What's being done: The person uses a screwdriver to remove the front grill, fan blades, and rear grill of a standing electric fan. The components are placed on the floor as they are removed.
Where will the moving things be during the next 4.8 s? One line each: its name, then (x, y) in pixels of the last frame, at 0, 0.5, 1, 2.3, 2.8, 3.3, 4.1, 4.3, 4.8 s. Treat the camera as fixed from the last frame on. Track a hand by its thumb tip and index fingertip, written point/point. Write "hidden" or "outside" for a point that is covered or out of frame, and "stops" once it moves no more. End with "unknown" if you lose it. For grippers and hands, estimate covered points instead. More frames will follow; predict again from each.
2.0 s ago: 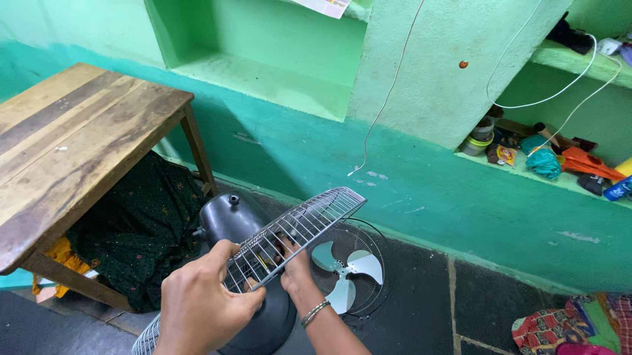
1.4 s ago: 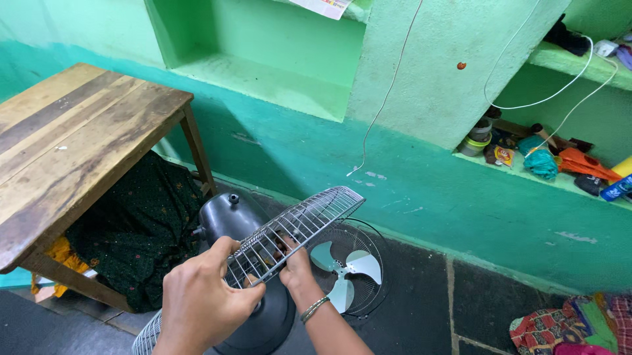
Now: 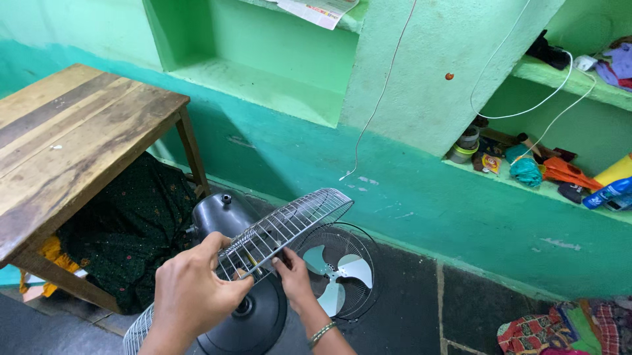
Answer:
right hand: (275, 259)/(273, 251) (284, 257)/(280, 255) (287, 254)/(278, 262) (278, 256)/(281, 253) (282, 256)/(282, 253) (277, 259)/(283, 254) stops

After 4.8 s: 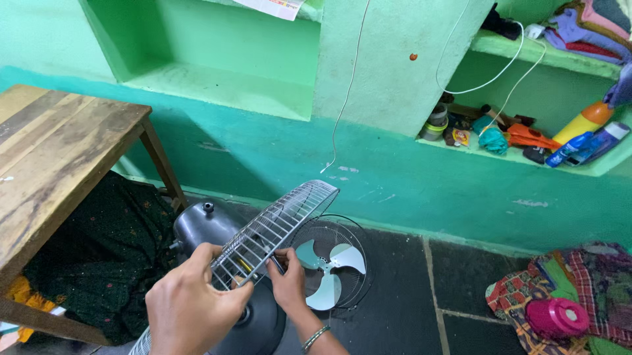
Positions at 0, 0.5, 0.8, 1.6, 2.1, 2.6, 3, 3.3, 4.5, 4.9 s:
black-handled screwdriver: (276, 264) (279, 254) (281, 256) (277, 246) (279, 250) (268, 244) (265, 244) (264, 244) (281, 263) (277, 258)
right hand: (269, 260)/(273, 255) (281, 259)/(281, 249) (273, 256)/(283, 248) (273, 251)/(280, 242) (276, 255)/(280, 242) (264, 241)/(265, 245) (262, 239)/(263, 240) (261, 238)/(261, 241) (272, 263)/(273, 254) (271, 258)/(266, 264)

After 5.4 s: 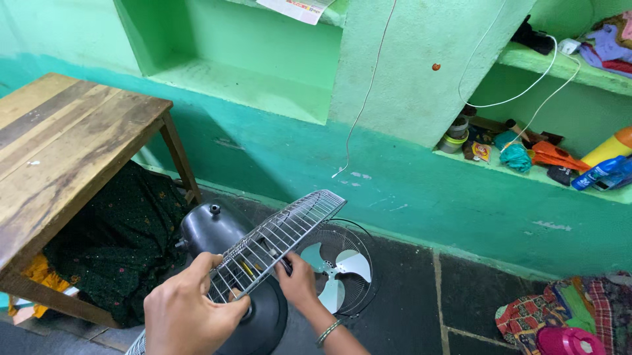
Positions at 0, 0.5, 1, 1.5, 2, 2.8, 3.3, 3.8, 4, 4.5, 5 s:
left hand: (245, 294)/(219, 258) (245, 289)/(222, 258) (244, 290)/(221, 259) (245, 284)/(220, 260) (245, 285)/(221, 261) (308, 326)/(284, 310) (251, 266)/(257, 272) (255, 262)/(260, 273) (257, 262)/(262, 272) stops

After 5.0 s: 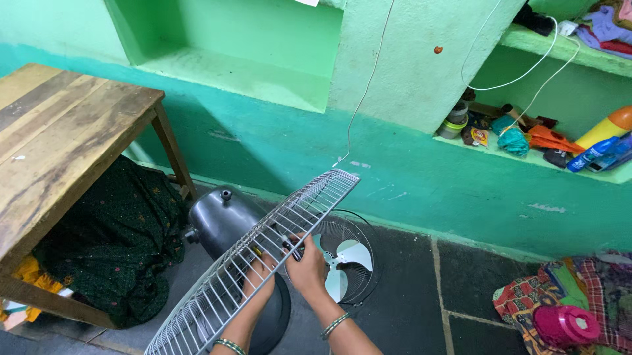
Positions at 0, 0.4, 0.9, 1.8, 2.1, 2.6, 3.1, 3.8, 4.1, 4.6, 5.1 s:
black-handled screwdriver: (292, 249) (293, 247) (297, 249) (291, 247) (290, 247) (291, 247) (290, 246) (304, 244) (310, 238) (313, 224) (304, 225)
left hand: (266, 252)/(270, 258) (268, 252)/(271, 257) (268, 252)/(272, 259) (268, 254)/(274, 265) (268, 253)/(275, 264) (268, 252)/(271, 260) (265, 255)/(269, 262) (259, 261)/(267, 268) (265, 248)/(276, 261) (277, 232)/(286, 246) (276, 232)/(262, 236)
right hand: (284, 250)/(294, 238) (283, 248)/(294, 237) (287, 248)/(294, 238) (292, 244)/(288, 245) (291, 245)/(287, 246) (293, 244)/(290, 246) (287, 250)/(292, 241) (303, 241)/(299, 234) (306, 243)/(306, 232) (314, 225)/(314, 221) (302, 227)/(309, 221)

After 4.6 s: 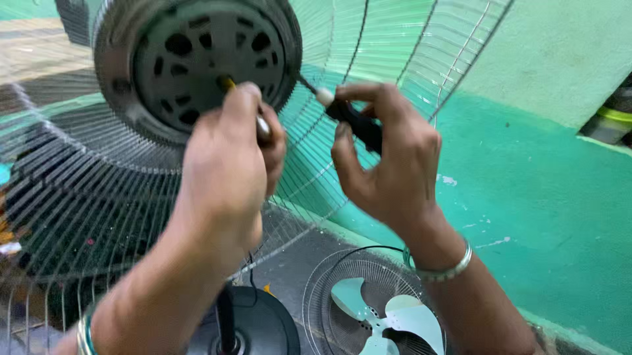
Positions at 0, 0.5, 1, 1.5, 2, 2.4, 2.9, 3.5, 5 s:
black-handled screwdriver: (346, 114) (325, 125) (321, 130) (311, 120) (299, 119) (299, 115) (284, 120) (312, 132) (297, 138)
left hand: (246, 91)/(263, 142) (248, 97)/(219, 118) (235, 98)/(245, 139) (236, 98)/(240, 132) (228, 99)/(238, 137) (235, 101)/(242, 130) (230, 100)/(238, 131) (229, 103)/(239, 132) (228, 106)/(239, 132)
right hand: (348, 123)/(350, 97) (318, 122)/(339, 122) (314, 136)/(334, 119) (322, 137)/(310, 116) (298, 131)/(308, 114) (316, 139)/(312, 124) (290, 143)/(291, 116) (306, 143)/(317, 118) (292, 151)/(309, 131)

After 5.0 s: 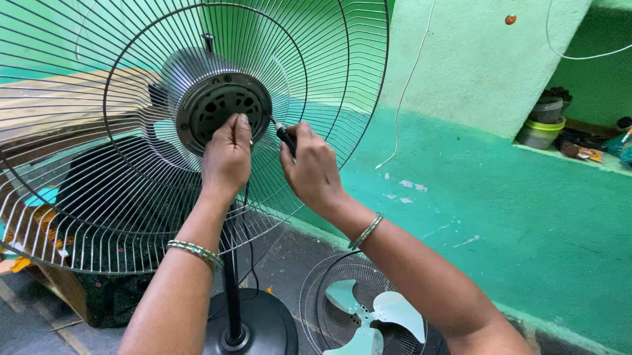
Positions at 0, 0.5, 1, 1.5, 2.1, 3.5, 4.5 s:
black-handled screwdriver: (285, 136) (285, 129) (287, 129) (285, 126) (277, 123) (313, 279) (300, 294)
left hand: (244, 116)/(249, 134) (244, 117)/(248, 131) (244, 116)/(249, 132) (242, 117)/(246, 130) (242, 117)/(246, 128) (292, 296)/(284, 263) (287, 304)/(286, 298)
right hand: (282, 144)/(293, 131) (287, 139)/(292, 129) (288, 138)/(300, 127) (292, 138)/(283, 125) (288, 134)/(290, 125) (303, 284)/(305, 282) (291, 299)/(293, 297)

